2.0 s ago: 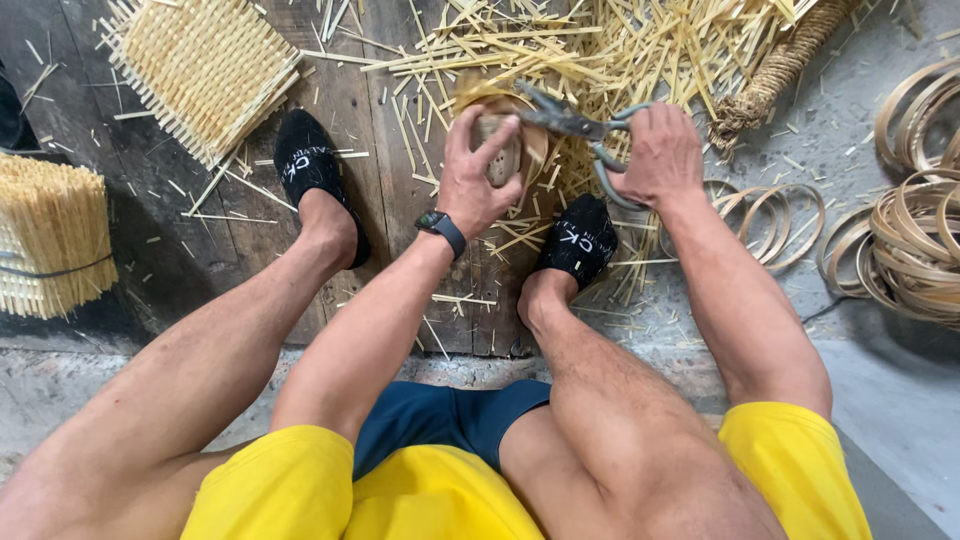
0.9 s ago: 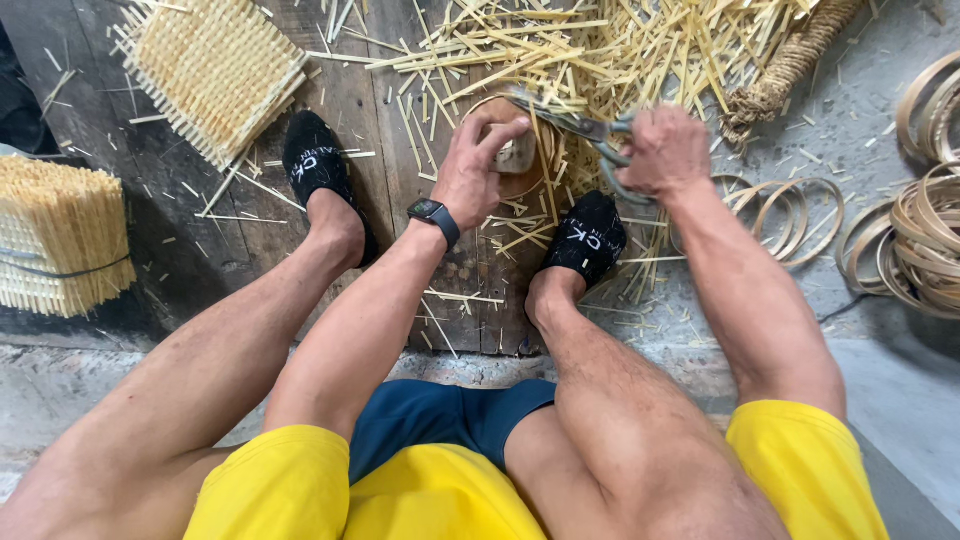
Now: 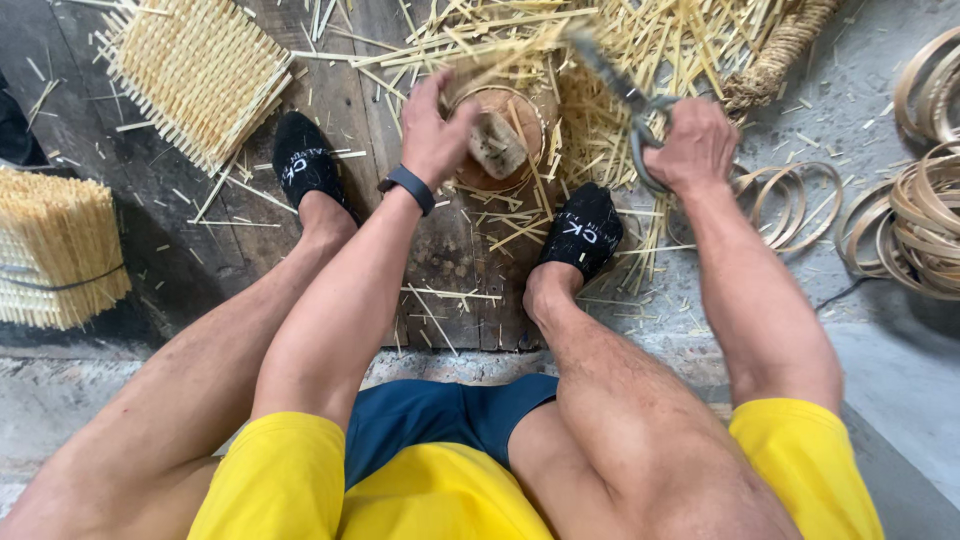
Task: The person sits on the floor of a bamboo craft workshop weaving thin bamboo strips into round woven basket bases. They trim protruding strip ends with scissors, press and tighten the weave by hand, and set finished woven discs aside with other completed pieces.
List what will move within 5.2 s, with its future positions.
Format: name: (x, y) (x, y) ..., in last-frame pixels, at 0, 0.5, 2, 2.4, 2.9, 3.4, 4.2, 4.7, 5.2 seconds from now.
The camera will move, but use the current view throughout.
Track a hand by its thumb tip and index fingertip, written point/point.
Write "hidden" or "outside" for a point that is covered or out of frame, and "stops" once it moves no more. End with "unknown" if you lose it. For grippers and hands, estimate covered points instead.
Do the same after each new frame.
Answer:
large metal scissors: (633, 99) (665, 50) stops
round wooden mold with block base: (498, 141) (506, 172) (533, 149) (529, 128) (566, 129) (534, 131) (487, 124) (487, 124) hidden
round woven bamboo tray: (540, 138) (522, 140) (528, 122) (515, 99) outside outside outside outside hidden
woven bamboo mat: (195, 72) (195, 72) (195, 72) (195, 72) (195, 72) (195, 72) (167, 21) (147, 13) (481, 125)
left hand: (469, 98)/(460, 75) (503, 130)/(503, 111) (516, 120)/(520, 107) (493, 71)/(500, 77) outside (489, 64)/(502, 80) (239, 73)/(199, 31) (118, 28)/(129, 37) (480, 209)/(491, 180)
right hand: (642, 127)/(669, 123) (545, 156)/(547, 147) (510, 172)/(536, 159) (519, 155)/(536, 140) (580, 133)/(573, 144) (560, 141)/(540, 135) (577, 87)/(561, 93) (662, 67)/(655, 65) (553, 121)/(560, 122)

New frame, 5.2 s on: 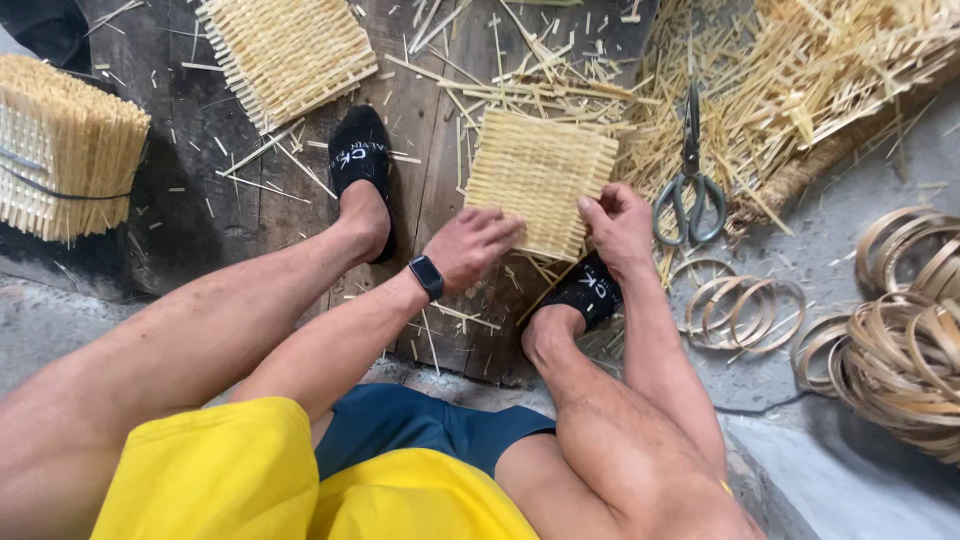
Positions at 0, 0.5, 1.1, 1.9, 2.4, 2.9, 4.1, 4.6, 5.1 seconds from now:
woven bamboo mat: (540, 181) (539, 188) (531, 204) stops
thin bamboo ring: (768, 316) (768, 316) (776, 339) (697, 385) (577, 387) (534, 294) (537, 223) (531, 205) (527, 218)
left hand: (506, 251)/(525, 229) (492, 187)/(482, 173) (476, 183)/(435, 134) (649, 186)/(636, 248) (560, 178)/(545, 262) (512, 150)/(515, 181) (504, 169)/(503, 159) (489, 171)/(487, 165) (486, 174)/(487, 168)
right hand: (588, 195)/(592, 198) (577, 208)/(584, 208) (745, 344)/(767, 346) (698, 297)/(707, 285) (574, 245)/(594, 249) (672, 187)/(620, 202) (612, 206)/(611, 201) (583, 198)/(589, 191) (577, 204)/(583, 194)

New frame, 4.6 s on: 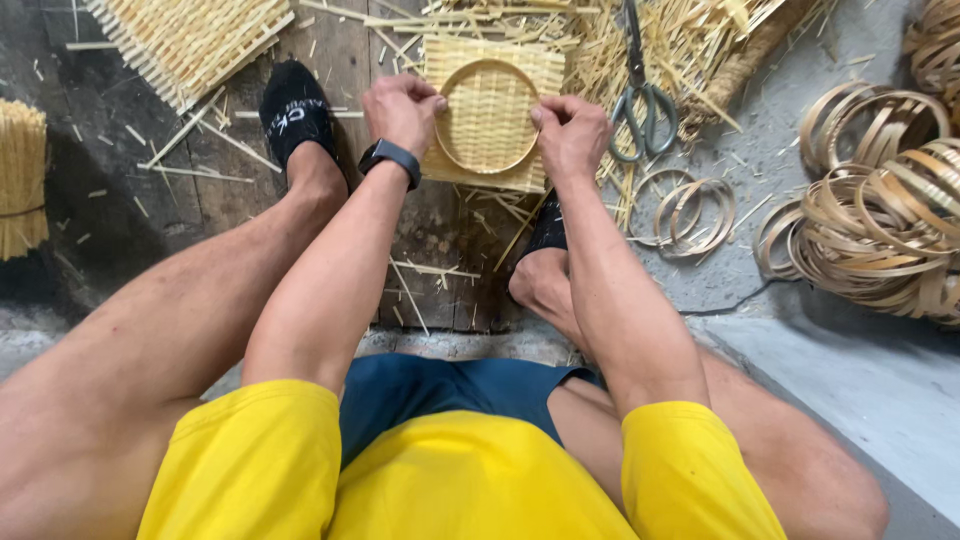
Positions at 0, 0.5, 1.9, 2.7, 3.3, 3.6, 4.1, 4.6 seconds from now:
large metal scissors: (636, 75) (636, 75) (636, 75) (636, 75) (636, 75) (636, 75) (635, 103) (582, 158)
round wooden mold with block base: hidden hidden hidden hidden (499, 90) (494, 127) (512, 95) (529, 119)
woven bamboo mat: (489, 114) (489, 114) (502, 124) (496, 122) (536, 111) (500, 90) (512, 54) (529, 84)
left hand: (437, 95)/(434, 90) (435, 99)/(435, 92) (511, 68)/(511, 57) (521, 58)/(509, 64) (500, 122)/(508, 126) (510, 181)/(508, 154) (530, 117)/(540, 68) (533, 151)/(542, 101)
right hand: (538, 107)/(542, 98) (533, 114)/(537, 102) (473, 168)/(469, 188) (531, 94)/(530, 119) (759, 109)/(777, 111) (639, 139)/(660, 121) (617, 152)/(630, 134) (579, 195)/(607, 189)

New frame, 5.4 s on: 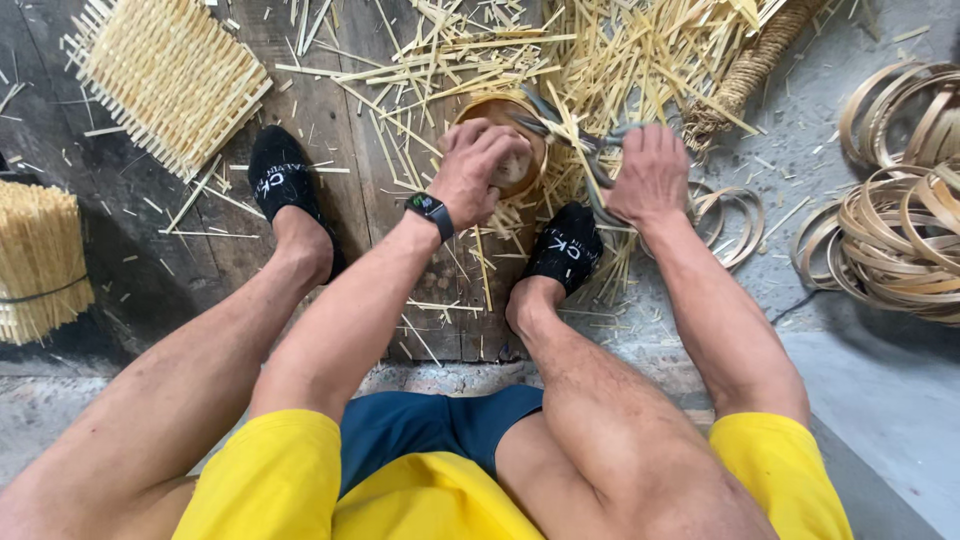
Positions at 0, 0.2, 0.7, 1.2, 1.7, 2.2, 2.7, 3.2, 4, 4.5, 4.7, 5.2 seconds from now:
large metal scissors: (585, 138) (585, 138) (588, 138) (579, 143) (576, 139) (567, 135) (569, 135) (641, 104) (637, 93) stops
round wooden mold with block base: (507, 153) (502, 145) (499, 145) (489, 146) (496, 156) (494, 153) (492, 148) (495, 151) (501, 174) (500, 171) (499, 169) (498, 158)
woven bamboo mat: (498, 108) (493, 95) (493, 96) (487, 106) (487, 111) (491, 108) (494, 106) (503, 106) (522, 138) (502, 127) (501, 123) (496, 116)
left hand: (487, 183)/(524, 148) (489, 187)/(520, 152) (488, 183)/(511, 156) (490, 180)/(475, 110) (474, 176)/(511, 131) (498, 189)/(513, 117) (495, 194)/(526, 137) (492, 119)/(450, 69) (500, 105)/(504, 103) (473, 159)/(457, 146) (469, 164)/(450, 156) (473, 185)/(482, 183)
right hand: (608, 160)/(629, 150) (631, 143)/(634, 147) (627, 144)/(636, 146) (618, 151)/(632, 150) (598, 150)/(627, 148) (591, 151)/(621, 140) (587, 155)/(617, 144) (630, 152)/(671, 124) (544, 148)/(544, 147) (532, 176)/(535, 181) (530, 173)/(536, 182) (524, 187)/(524, 190)

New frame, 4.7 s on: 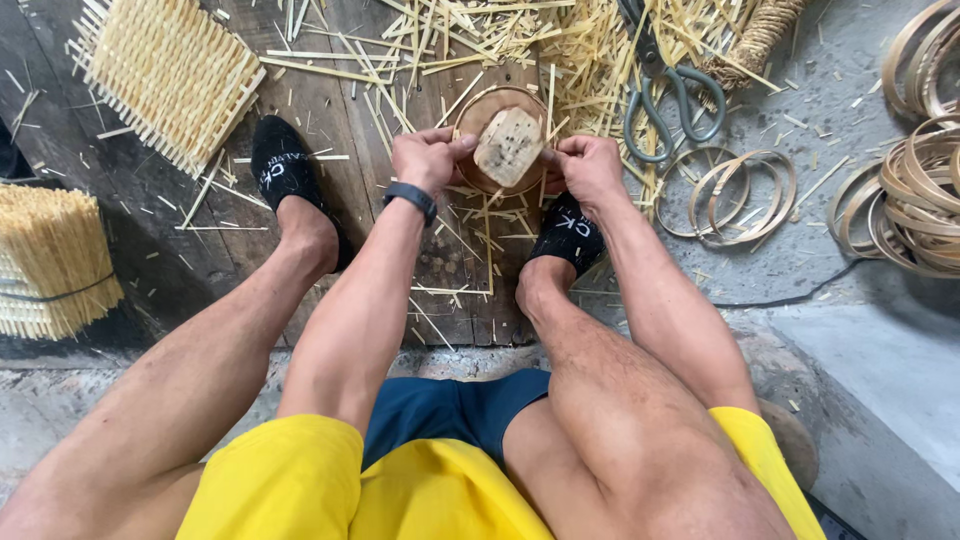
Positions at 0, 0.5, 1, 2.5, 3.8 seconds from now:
round wooden mold with block base: (504, 143) (502, 131) (485, 151) (532, 110) (487, 93)
woven bamboo mat: (502, 93) (497, 85) (464, 113) outside outside
woven bamboo mat: (168, 79) (168, 79) (168, 79) (168, 79) (107, 16)
left hand: (472, 139)/(453, 132) (477, 161)/(487, 159) (468, 130)/(456, 105) outside (114, 62)/(115, 38)
right hand: (536, 145)/(544, 154) (531, 160)/(532, 164) (522, 151)/(550, 106) (558, 126)/(540, 109) (541, 129)/(534, 136)

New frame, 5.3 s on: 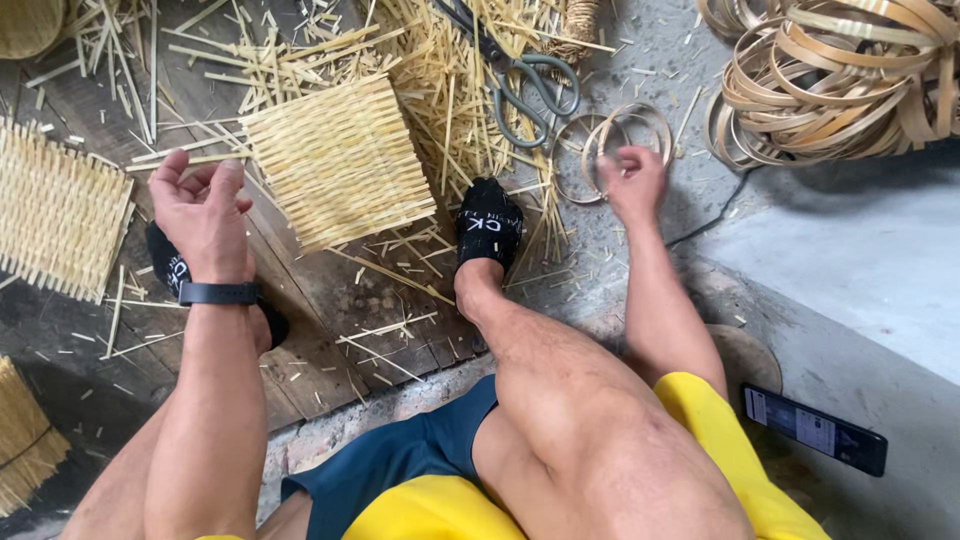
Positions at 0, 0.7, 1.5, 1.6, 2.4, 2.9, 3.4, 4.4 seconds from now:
thin bamboo ring: (634, 143) (375, 153) (303, 120) (313, 95) (345, 239) (290, 171) (304, 172) (355, 142)
left hand: (235, 165)/(185, 151) (276, 98)/(334, 126) (176, 150)/(238, 159) (204, 171)/(258, 137) (145, 110)/(246, 203) (143, 134)/(224, 146) (194, 110)/(211, 164) (293, 154)/(295, 151)
right hand: (601, 152)/(619, 144) (450, 141)/(449, 117) (360, 24)/(396, 90) outside/(386, 61) (251, 192)/(240, 186) (251, 128)/(256, 115) (329, 72)/(359, 142) (404, 120)/(400, 108)

